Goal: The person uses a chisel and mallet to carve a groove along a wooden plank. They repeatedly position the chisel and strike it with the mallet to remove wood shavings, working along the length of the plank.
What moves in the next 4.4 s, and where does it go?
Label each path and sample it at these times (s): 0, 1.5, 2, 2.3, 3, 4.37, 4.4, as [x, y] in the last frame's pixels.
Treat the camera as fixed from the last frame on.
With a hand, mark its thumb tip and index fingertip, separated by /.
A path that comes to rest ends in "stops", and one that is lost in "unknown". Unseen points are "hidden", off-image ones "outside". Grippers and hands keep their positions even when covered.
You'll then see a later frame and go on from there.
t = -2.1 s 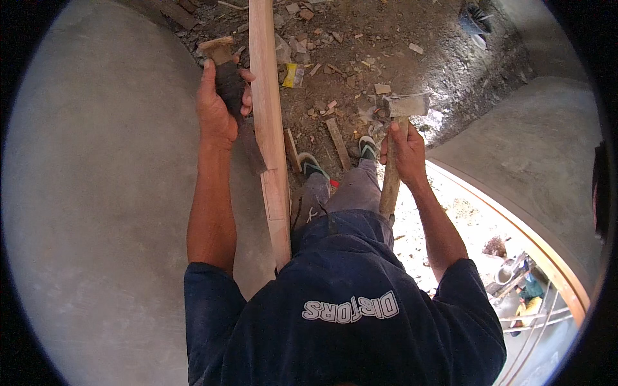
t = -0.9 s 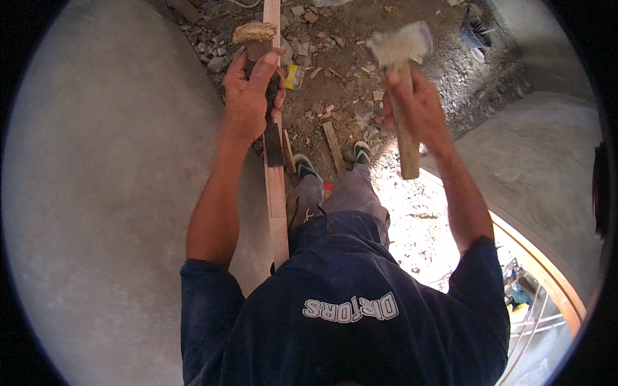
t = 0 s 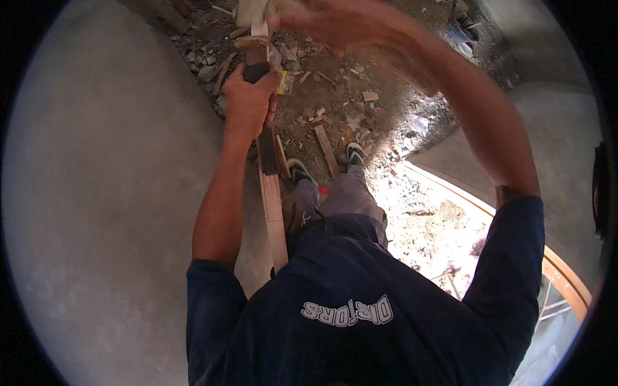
chisel with black-wrapped wooden handle: [261, 104] [268, 112] [272, 120] [269, 129] [269, 116] stops
hatchet with wooden handle: [323, 34] [336, 30] [335, 45] [336, 47] [365, 53] [385, 48] [386, 46]
left hand: [282, 72]/[274, 67] [286, 84]/[280, 79] [290, 89]/[282, 85] [287, 99]/[282, 93] [290, 89]/[281, 83] stops
right hand: [280, 28]/[295, 26] [295, 31]/[281, 18] [296, 46]/[300, 38] [297, 45]/[308, 48] [316, 10]/[325, 18] outside outside

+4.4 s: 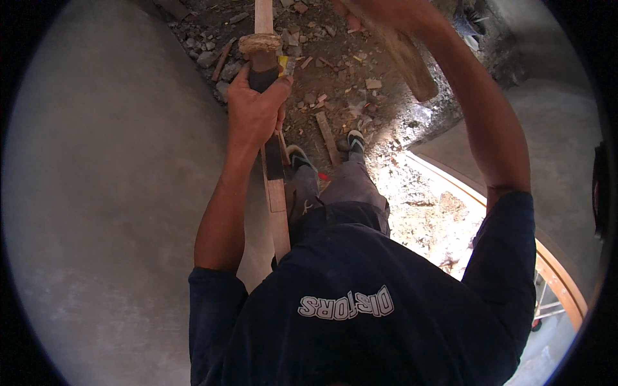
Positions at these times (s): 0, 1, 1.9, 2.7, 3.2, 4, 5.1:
chisel with black-wrapped wooden handle: [267, 104] [267, 102] [271, 108] [271, 110] [275, 116] [275, 119] [273, 109]
hatchet with wooden handle: [388, 34] [420, 23] [341, 47] [396, 42] [338, 55] [414, 48] [408, 43]
left hand: [289, 78]/[281, 74] [291, 81]/[282, 74] [292, 85]/[283, 77] [292, 88]/[285, 81] [289, 91]/[284, 83] [292, 90]/[289, 83] [296, 89]/[290, 80]
right hand: outside outside [306, 33]/[313, 31] outside/[323, 5] [295, 45]/[302, 37] outside outside

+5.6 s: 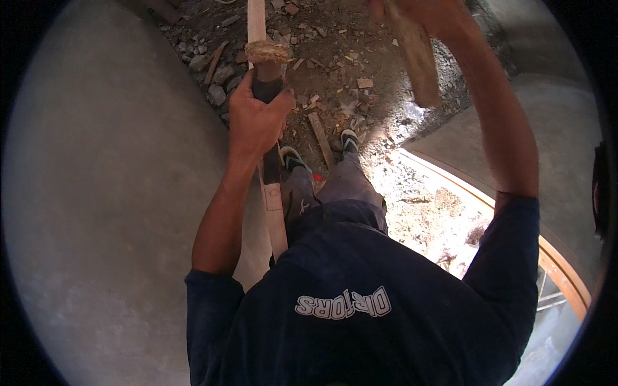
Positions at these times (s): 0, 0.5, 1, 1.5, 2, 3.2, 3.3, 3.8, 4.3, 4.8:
chisel with black-wrapped wooden handle: [268, 108] [268, 109] [265, 115] [268, 112] [265, 118] [274, 116] [274, 116] [272, 118] [269, 126] [271, 124]
hatchet with wooden handle: [410, 37] [383, 43] [330, 49] [397, 39] [333, 61] [416, 51] [421, 40] [373, 53] [346, 47] [390, 50]
left hand: [291, 91]/[282, 83] [288, 89]/[280, 80] [283, 90]/[276, 85] [286, 92]/[280, 85] [283, 93]/[276, 84] [294, 103]/[288, 93] [295, 101]/[289, 92] [291, 102]/[284, 94] stops
right hand: outside outside [300, 46]/[299, 31] outside [299, 41]/[298, 26] outside outside [301, 18]/[316, 27] [308, 42]/[314, 32] outside

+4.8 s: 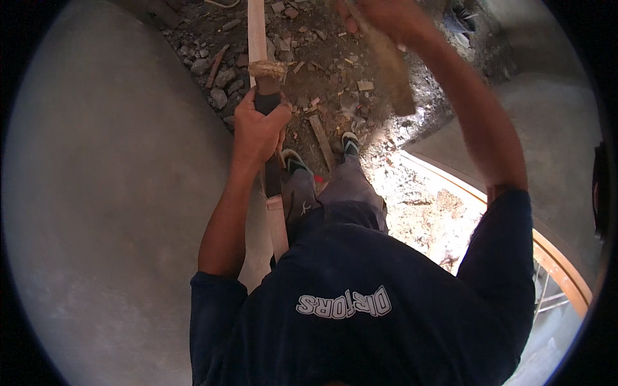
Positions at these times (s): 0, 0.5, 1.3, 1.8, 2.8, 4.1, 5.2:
chisel with black-wrapped wooden handle: [269, 124] [271, 127] [272, 145] [259, 125] [268, 133] [274, 128] [278, 135]
hatchet with wooden handle: [380, 46] [333, 75] [330, 70] [379, 52] [346, 53] [374, 51] [372, 44]
left hand: [288, 104]/[280, 96] [287, 104]/[280, 96] [287, 119]/[280, 116] [275, 105]/[270, 98] [290, 114]/[282, 104] [292, 108]/[285, 102] [299, 125]/[292, 115]
right hand: outside/[323, 2] [310, 64]/[305, 45] [296, 77]/[302, 63] [315, 3]/[335, 28] [309, 56]/[313, 44] [309, 20]/[318, 18] [332, 20]/[334, 27]

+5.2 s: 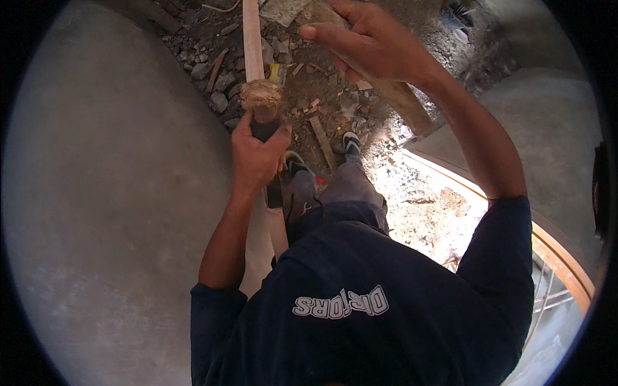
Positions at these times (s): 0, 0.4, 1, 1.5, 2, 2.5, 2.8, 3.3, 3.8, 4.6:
chisel with black-wrapped wooden handle: [267, 138] [262, 142] [217, 149] [251, 213] [233, 205] [193, 160] [192, 151] [200, 156] [180, 193] [202, 155]
hatchet with wooden handle: [348, 48] [324, 72] [352, 82] [291, 130] [272, 133] [273, 133] [298, 105] [316, 119] [290, 122] [301, 110]
long pale wooden plank: [264, 137] [264, 137] [264, 137] [270, 140] [258, 131] [258, 130] [259, 131] [253, 131] stops
left hand: [286, 128]/[280, 119] [282, 126]/[275, 117] [245, 147]/[224, 130] [276, 207]/[256, 195] [250, 195]/[239, 192] [153, 131]/[175, 125] [149, 133]/[169, 120] [189, 153]/[176, 133] [163, 208]/[151, 186] [210, 153]/[195, 134]
right hand: [304, 29]/[313, 34] [289, 89]/[294, 69] [317, 77]/[328, 73] [272, 147]/[267, 110] [252, 146]/[255, 110] [251, 143]/[257, 110] [272, 113]/[282, 98] [289, 127]/[291, 103] [271, 126]/[274, 103] [278, 105]/[278, 88]

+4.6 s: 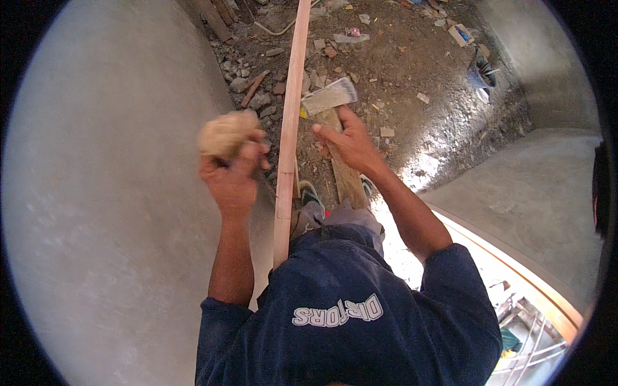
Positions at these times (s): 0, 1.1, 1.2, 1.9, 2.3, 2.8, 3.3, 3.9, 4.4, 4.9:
chisel with black-wrapped wooden handle: [241, 150] [268, 206] [269, 206] [269, 193] [251, 203] [204, 140] [210, 157] [222, 128] [286, 92] [354, 106]
hatchet with wooden handle: [335, 135] [332, 138] [331, 130] [306, 55] [295, 90] [236, 111] [232, 135] [223, 157] [264, 160] [230, 198]
long pale wooden plank: [288, 145] [295, 95] [295, 94] [295, 79] [282, 87] stops
left hand: [251, 149]/[239, 129] [274, 204]/[258, 195] [277, 203]/[262, 196] [285, 193]/[271, 191] [262, 192]/[251, 190] [204, 134]/[189, 126] [204, 141]/[217, 125] [219, 157]/[238, 145] [281, 177]/[251, 135] [254, 206]/[244, 200]
right hand: [316, 125]/[318, 110] [322, 143]/[333, 126] [321, 138]/[333, 120] [290, 56]/[306, 44] [298, 103]/[298, 72] [248, 140]/[243, 104] [237, 160]/[237, 123] [263, 124]/[258, 120] [313, 64]/[288, 64] [347, 89]/[339, 86]

